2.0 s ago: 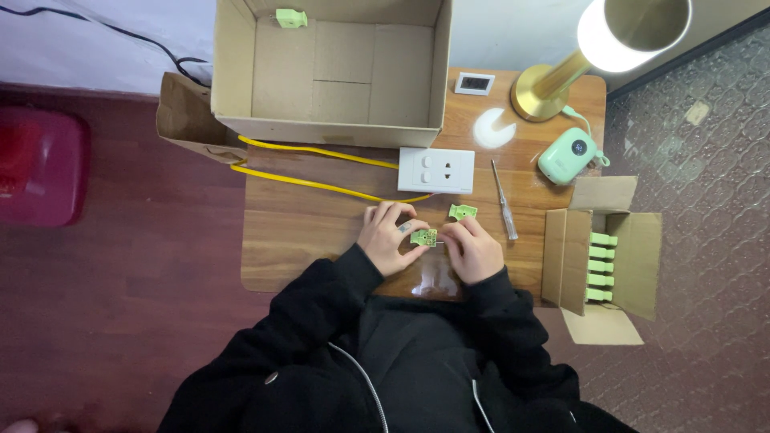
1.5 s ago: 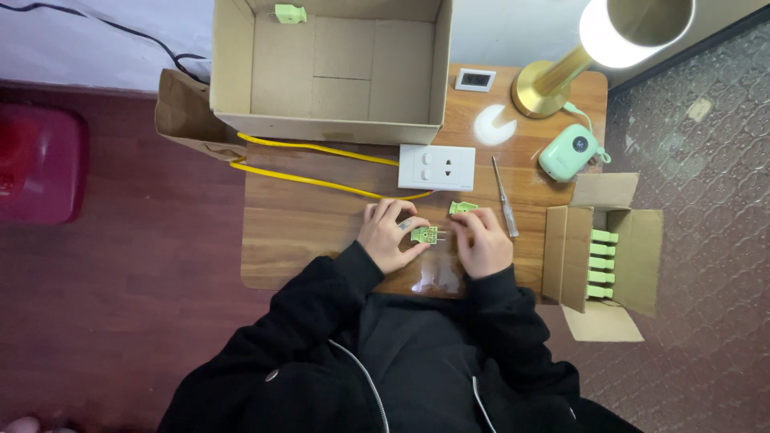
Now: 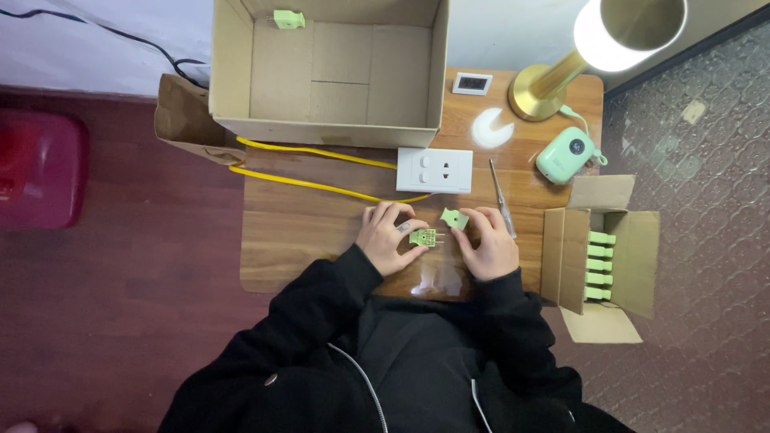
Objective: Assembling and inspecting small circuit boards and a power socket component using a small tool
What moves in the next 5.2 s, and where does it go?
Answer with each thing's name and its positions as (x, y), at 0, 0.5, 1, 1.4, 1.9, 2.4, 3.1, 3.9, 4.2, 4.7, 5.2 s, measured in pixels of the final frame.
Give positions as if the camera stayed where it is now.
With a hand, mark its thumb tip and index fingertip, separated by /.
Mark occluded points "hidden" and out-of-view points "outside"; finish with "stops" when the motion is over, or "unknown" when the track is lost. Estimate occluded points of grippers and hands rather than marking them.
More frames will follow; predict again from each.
green plug body with metal prongs: (423, 238) (425, 239) (424, 238) (425, 238) (429, 238) (430, 241) (427, 239) (428, 240) (427, 239) (423, 240) (409, 212)
green plug cover: (455, 219) (425, 236) (424, 237) (425, 237) (429, 237) (430, 239) (427, 238) (428, 239) (427, 238) (424, 238) (409, 212)
left hand: (425, 250)/(424, 229) (418, 252)/(420, 226) (418, 250)/(419, 228) (418, 252)/(419, 229) (423, 244)/(424, 237) (425, 236)/(425, 230) (428, 224)/(422, 216) (426, 247)/(419, 237) (422, 251)/(416, 243) (417, 249)/(421, 242) (397, 218)/(404, 208)
right hand: (453, 230)/(462, 212) (430, 249)/(429, 228) (428, 247)/(428, 228) (428, 247)/(429, 230) (435, 246)/(436, 237) (436, 249)/(439, 239) (434, 248)/(438, 237) (432, 246)/(434, 236) (433, 246)/(435, 236) (433, 247)/(435, 235) (439, 231)/(437, 223)

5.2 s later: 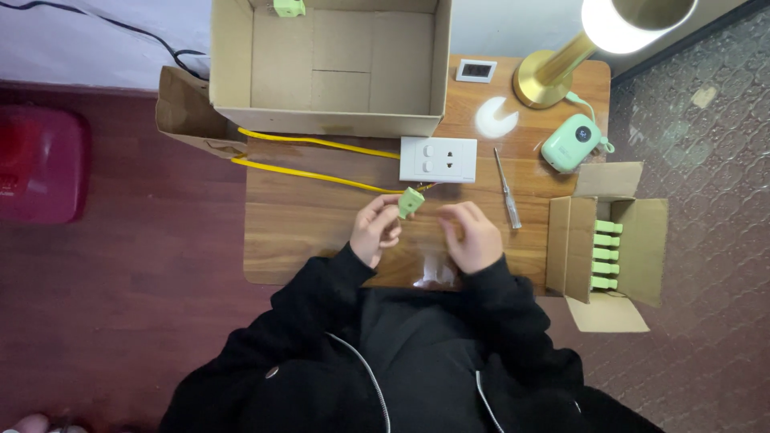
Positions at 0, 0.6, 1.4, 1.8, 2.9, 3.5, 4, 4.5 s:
clear-handled screwdriver: (508, 192) (508, 192) (508, 192) (508, 192) (452, 218) stops
left hand: (399, 209)/(406, 199) (399, 205)/(403, 199) (420, 212)/(422, 202) (414, 208)/(419, 199) (409, 202)/(413, 194) stops
right hand: (441, 222)/(439, 213) (417, 217)/(418, 219) (430, 207)/(437, 209) (457, 205)/(469, 199) (465, 231)/(460, 223) (469, 236)/(461, 229) (459, 230)/(455, 218) (463, 236)/(458, 232)

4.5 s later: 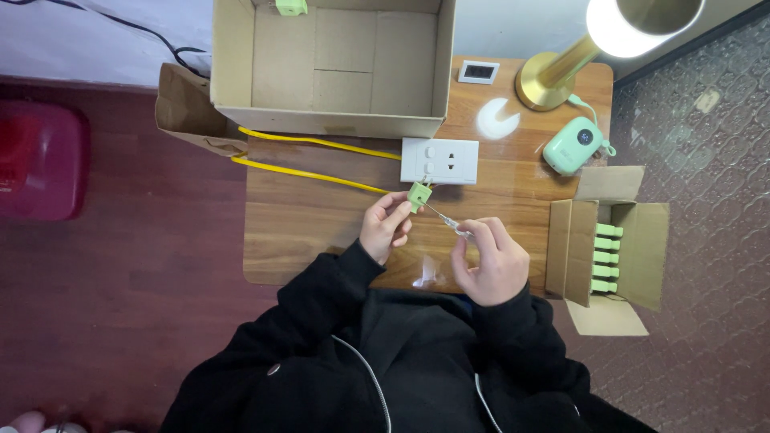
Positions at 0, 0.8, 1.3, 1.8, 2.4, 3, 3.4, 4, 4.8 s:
right hand: (463, 238)/(459, 233) (459, 236)/(454, 228) (463, 235)/(461, 224) (463, 229)/(462, 216) (469, 230)/(470, 219) (474, 229)/(472, 223) (471, 231)/(471, 219) (470, 221)/(479, 236) (467, 228)/(473, 233)

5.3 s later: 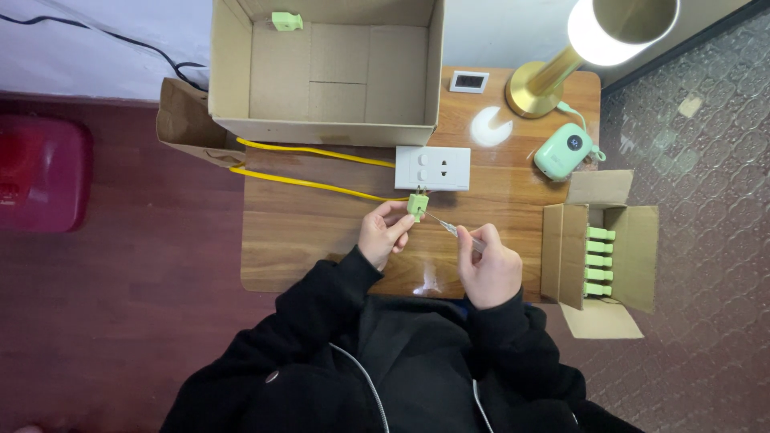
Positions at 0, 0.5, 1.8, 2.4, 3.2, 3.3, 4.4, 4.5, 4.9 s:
green plug body with metal prongs: (417, 204) (419, 202) (452, 185) (528, 132) (589, 213) (598, 225) stops
green plug cover: (417, 204) (419, 202) (452, 185) (528, 132) hidden hidden hidden hidden hidden
clear-handled screwdriver: (451, 229) (466, 226) (462, 211) (462, 211) (462, 211) (464, 210) (483, 202) (484, 205) (485, 210)
green plug body with metal prongs: (286, 20) (286, 20) (286, 20) (286, 20) (286, 20) (286, 20) (292, 27) (295, 28) (356, 76)
green plug cover: (286, 20) (286, 20) (286, 20) (286, 20) (286, 20) (286, 20) hidden hidden (355, 76)
left hand: (414, 216)/(413, 204) (417, 214)/(415, 201) (450, 190)/(452, 170) (516, 135)/(519, 120) (527, 133)/(531, 132) (510, 121)/(509, 122) (273, 27)/(279, 31) (284, 22)/(281, 25) (358, 94)/(363, 61)
right hand: (460, 231)/(471, 247) (477, 226)/(481, 236) (569, 204)/(565, 197) (492, 190)/(498, 182) (522, 187)/(519, 173) (483, 207)/(474, 197) (493, 213)/(489, 206) (495, 215)/(491, 209) (500, 217)/(495, 212)

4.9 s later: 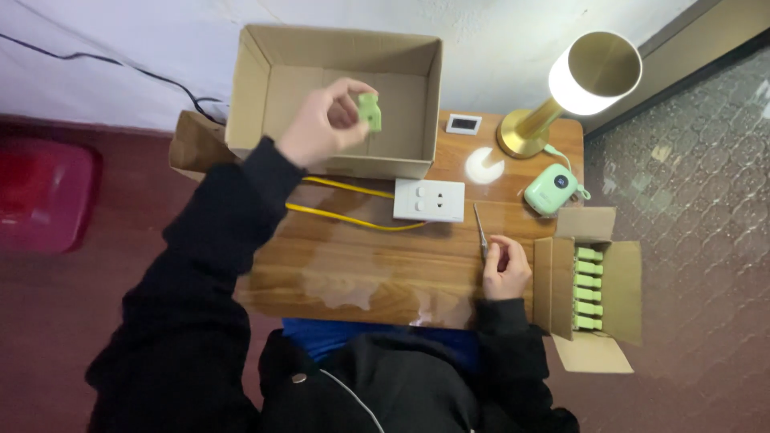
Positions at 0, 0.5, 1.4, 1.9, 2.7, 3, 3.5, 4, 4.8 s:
clear-handled screwdriver: (482, 238) (485, 247) (501, 260) (450, 247) (437, 250) (440, 254) (437, 255) stops
green plug body with metal prongs: (369, 111) (419, 271) (418, 261) stops
green plug cover: (369, 111) (418, 272) (417, 262) stops
left hand: (369, 127)/(375, 99) (426, 280)/(421, 260) (428, 269)/(417, 252) stops
right hand: (497, 245)/(491, 240) (494, 249)/(494, 242) (489, 253)/(500, 253) (437, 244)/(447, 242) (427, 246)/(433, 240) (433, 251)/(430, 250) (423, 259)/(438, 248) (422, 264)/(434, 252) (428, 264)/(431, 239)

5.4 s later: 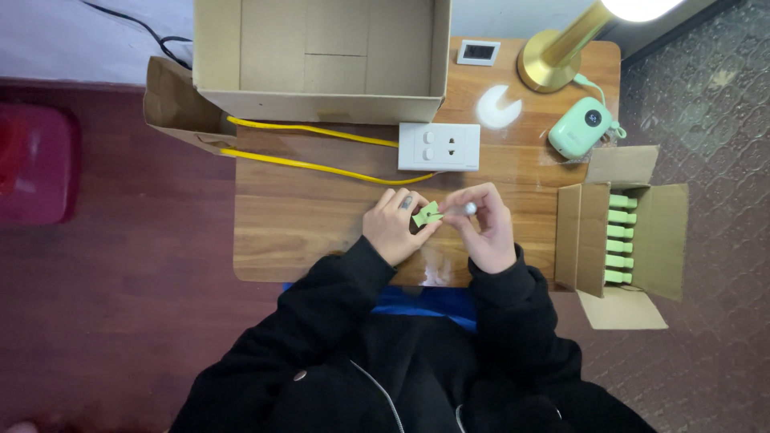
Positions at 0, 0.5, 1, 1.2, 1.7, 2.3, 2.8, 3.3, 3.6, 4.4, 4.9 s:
clear-handled screwdriver: (458, 210) (449, 215) (450, 209) (449, 210) (524, 200) (509, 188) stops
green plug cover: (427, 215) (426, 216) (428, 215) (428, 214) (429, 213) (428, 222) (425, 226) (440, 207) (458, 198) stops
left hand: (436, 226)/(422, 211) (434, 227)/(424, 211) (437, 226)/(424, 210) (439, 225)/(424, 211) (432, 226)/(421, 208) (427, 235)/(423, 215) stops
right hand: (440, 215)/(458, 203) (429, 225)/(447, 208) (442, 213)/(444, 200) (443, 211)/(442, 199) (521, 203)/(535, 203) (496, 210)/(498, 201) (433, 238)/(434, 217) (452, 213)/(449, 210) (468, 206)/(467, 206) (461, 215)/(462, 216) (445, 230)/(446, 232)

